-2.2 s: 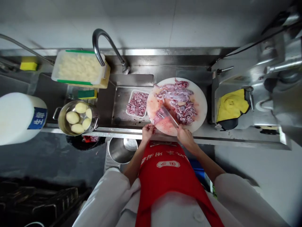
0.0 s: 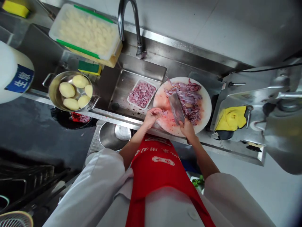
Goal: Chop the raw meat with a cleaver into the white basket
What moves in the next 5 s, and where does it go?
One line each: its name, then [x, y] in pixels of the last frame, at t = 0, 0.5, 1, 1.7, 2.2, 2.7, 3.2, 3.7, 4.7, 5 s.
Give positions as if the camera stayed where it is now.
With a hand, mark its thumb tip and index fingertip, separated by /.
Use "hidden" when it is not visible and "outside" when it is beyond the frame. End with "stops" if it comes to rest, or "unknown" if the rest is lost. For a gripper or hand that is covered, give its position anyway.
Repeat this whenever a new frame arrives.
steel cleaver: [177, 108] [178, 108] [172, 97] [197, 111] [205, 121] [201, 121] [178, 118] [170, 102] [167, 107] [159, 107]
small raw meat strip: [158, 112] [155, 106] [160, 111] [162, 109] [157, 98] hidden hidden hidden hidden hidden
raw meat strip: hidden hidden hidden hidden [175, 112] [174, 107] [160, 110] [159, 111] [158, 115] [152, 114]
left hand: [163, 114]/[160, 112] [160, 108]/[157, 106] [162, 113]/[161, 112] [163, 111]/[166, 111] [161, 101]/[162, 100] [174, 106]/[172, 106] [154, 113]/[152, 112] [160, 110]/[154, 113] [150, 114]/[150, 113] [149, 114]/[147, 113]
right hand: [180, 122]/[182, 122] [180, 123]/[182, 123] [173, 115]/[175, 116] [194, 125]/[194, 125] [200, 135]/[199, 137] [197, 134]/[197, 136] [181, 132]/[181, 132] [176, 119]/[177, 119] [175, 121]/[176, 120] [168, 119]/[169, 117]

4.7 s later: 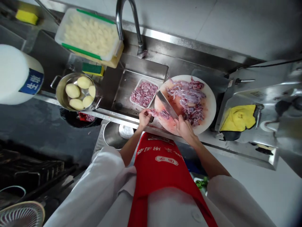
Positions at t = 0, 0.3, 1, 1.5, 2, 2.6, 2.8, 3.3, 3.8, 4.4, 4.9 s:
steel cleaver: [168, 106] [160, 107] [189, 113] [170, 107] [180, 94] [162, 110] [178, 108] [174, 98] [166, 103] [160, 105] [204, 105]
raw meat strip: [159, 114] [154, 114] [167, 114] [163, 118] [162, 118] [155, 120] [163, 113] [164, 114] [162, 120] [158, 122] [173, 115]
left hand: [151, 114]/[151, 112] [150, 113]/[148, 112] [168, 116]/[167, 118] [156, 116]/[153, 122] [153, 121]/[150, 126] [155, 119]/[150, 123] [163, 114]/[158, 118] [162, 117]/[160, 120] [161, 121]/[161, 121] [159, 121]/[160, 122] [178, 125]/[178, 115]
right hand: [176, 121]/[178, 120] [169, 119]/[170, 117] [189, 128]/[190, 129] [175, 122]/[175, 122] [176, 119]/[178, 118] [167, 124]/[169, 123] [180, 123]/[181, 123] [174, 117]/[176, 116] [167, 118]/[171, 117] [164, 120]/[166, 119] [194, 118]/[196, 115]

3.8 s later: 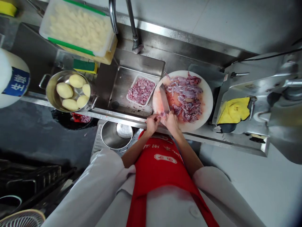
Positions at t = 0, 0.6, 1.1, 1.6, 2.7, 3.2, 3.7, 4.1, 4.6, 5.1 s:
steel cleaver: [165, 100] [159, 102] [202, 100] [205, 109] [211, 127] [210, 125] [208, 118] [176, 112] [186, 105] [176, 95]
raw meat strip: [161, 117] [158, 119] [172, 112] [142, 91] hidden hidden hidden hidden hidden hidden
large raw meat piece: hidden hidden hidden hidden [183, 91] [187, 90] [177, 88] [160, 94] [171, 111] [169, 110]
left hand: [161, 118]/[160, 118] [159, 118]/[159, 119] [177, 121]/[177, 111] [146, 93]/[146, 93] [167, 100]/[170, 99] [190, 98]/[191, 93] [178, 91]/[174, 91] [163, 99]/[163, 95] [170, 115]/[171, 113] [171, 112]/[172, 113]
right hand: [167, 115]/[170, 114] [163, 117]/[165, 116] [193, 113]/[195, 110] unknown

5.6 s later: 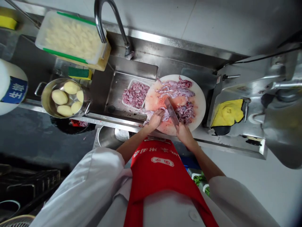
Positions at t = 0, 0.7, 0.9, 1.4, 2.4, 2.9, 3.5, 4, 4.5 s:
steel cleaver: [172, 112] [166, 97] [166, 98] [169, 98] [169, 111] [164, 106] [176, 111] [163, 105] [154, 98]
large raw meat piece: [160, 115] [160, 114] [160, 116] [124, 112] [149, 119] [145, 112] [156, 110] [150, 116] [145, 114]
left hand: [163, 116]/[166, 112] [161, 117]/[162, 114] [160, 119]/[161, 113] [127, 113]/[125, 112] [145, 124]/[143, 121] [140, 110]/[140, 111] [153, 114]/[152, 110] [145, 119]/[145, 116] [140, 119]/[141, 117]
right hand: [175, 124]/[175, 124] [171, 112]/[172, 112] [171, 112]/[173, 112] [173, 112]/[174, 112] [174, 126]/[175, 124] [168, 122]/[169, 121] [179, 127]/[180, 126] [167, 119]/[168, 119] [158, 112]/[159, 111]

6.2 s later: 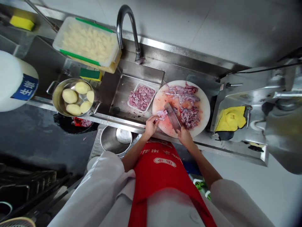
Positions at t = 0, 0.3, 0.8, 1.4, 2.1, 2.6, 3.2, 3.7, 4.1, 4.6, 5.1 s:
steel cleaver: [173, 117] [174, 116] [179, 115] [173, 104] [182, 112] [179, 109] [179, 97] [167, 103] [178, 111] [173, 105] [167, 98]
large raw meat piece: [161, 115] [163, 113] [167, 110] [165, 113] [164, 114] [164, 112] [162, 120] [160, 120] [165, 112] [160, 115] [157, 120]
left hand: [160, 120]/[160, 119] [161, 113]/[163, 112] [166, 108]/[166, 110] [156, 118]/[156, 120] [156, 113]/[154, 114] [163, 119]/[161, 121] [157, 135]/[157, 136] [155, 132]/[155, 134] [168, 116]/[168, 115] [158, 118]/[158, 114] [154, 127]/[155, 124]
right hand: [177, 129]/[178, 128] [179, 128]/[180, 127] [182, 129]/[183, 129] [177, 119]/[178, 119] [186, 125]/[187, 125] [183, 123]/[184, 122] [176, 118]/[177, 118] [170, 119]/[171, 118] [180, 124]/[181, 123] [176, 120]/[176, 118] [167, 117]/[168, 117]

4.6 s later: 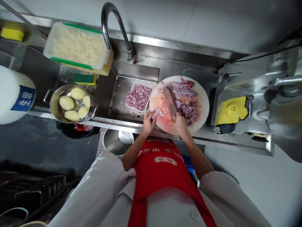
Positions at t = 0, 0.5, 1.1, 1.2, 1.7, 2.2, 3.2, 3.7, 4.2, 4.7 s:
steel cleaver: [170, 103] [162, 96] [163, 97] [166, 96] [159, 92] [164, 111] [159, 104] [172, 98] [177, 96] [169, 98]
large raw meat piece: [157, 113] [155, 119] [152, 119] [153, 117] [154, 115] [149, 114] [159, 120] [161, 116] [161, 116] [159, 118]
left hand: [155, 117]/[156, 113] [152, 126]/[153, 123] [154, 120]/[153, 119] [155, 119]/[154, 118] [156, 117]/[155, 115] [152, 115]/[152, 113] [160, 117]/[161, 116] [159, 119]/[163, 116] [161, 119]/[160, 115] [152, 117]/[152, 115]
right hand: [174, 117]/[175, 116] [164, 115]/[166, 115] [167, 114]/[169, 113] [168, 114]/[170, 113] [165, 111]/[168, 111] [170, 123]/[171, 122] [164, 120]/[165, 118] [175, 114]/[176, 113] [176, 118]/[177, 117] [169, 119]/[171, 119]

